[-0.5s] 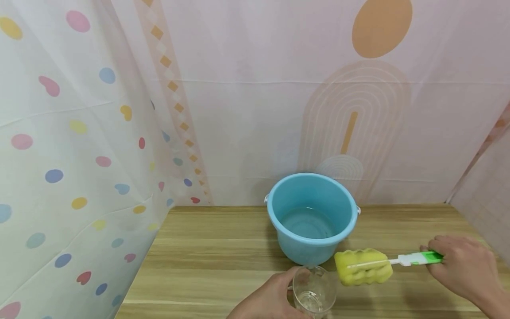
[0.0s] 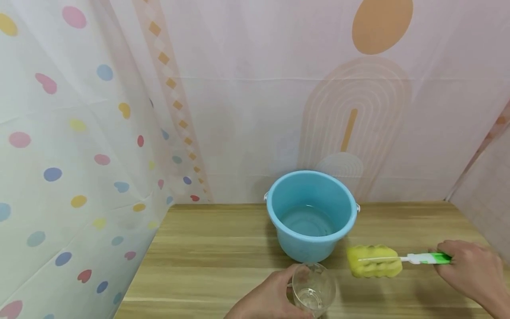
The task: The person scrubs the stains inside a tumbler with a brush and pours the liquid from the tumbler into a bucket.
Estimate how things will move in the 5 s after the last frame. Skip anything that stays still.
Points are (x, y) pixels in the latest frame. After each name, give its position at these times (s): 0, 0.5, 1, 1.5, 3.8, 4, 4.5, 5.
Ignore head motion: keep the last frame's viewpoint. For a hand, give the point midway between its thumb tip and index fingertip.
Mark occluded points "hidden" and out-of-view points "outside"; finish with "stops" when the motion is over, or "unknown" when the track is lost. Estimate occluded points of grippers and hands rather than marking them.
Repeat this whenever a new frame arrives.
yellow sponge brush with green and white handle: (390, 261) (398, 259) (402, 260) (406, 264) (400, 267) stops
right hand: (426, 260) (436, 263) (440, 265) (444, 269) (430, 274) (431, 274) (429, 270) (412, 250)

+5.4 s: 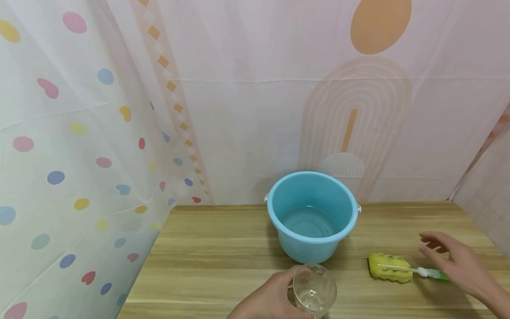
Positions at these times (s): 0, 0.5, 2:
right hand: (404, 238) (383, 225) unknown

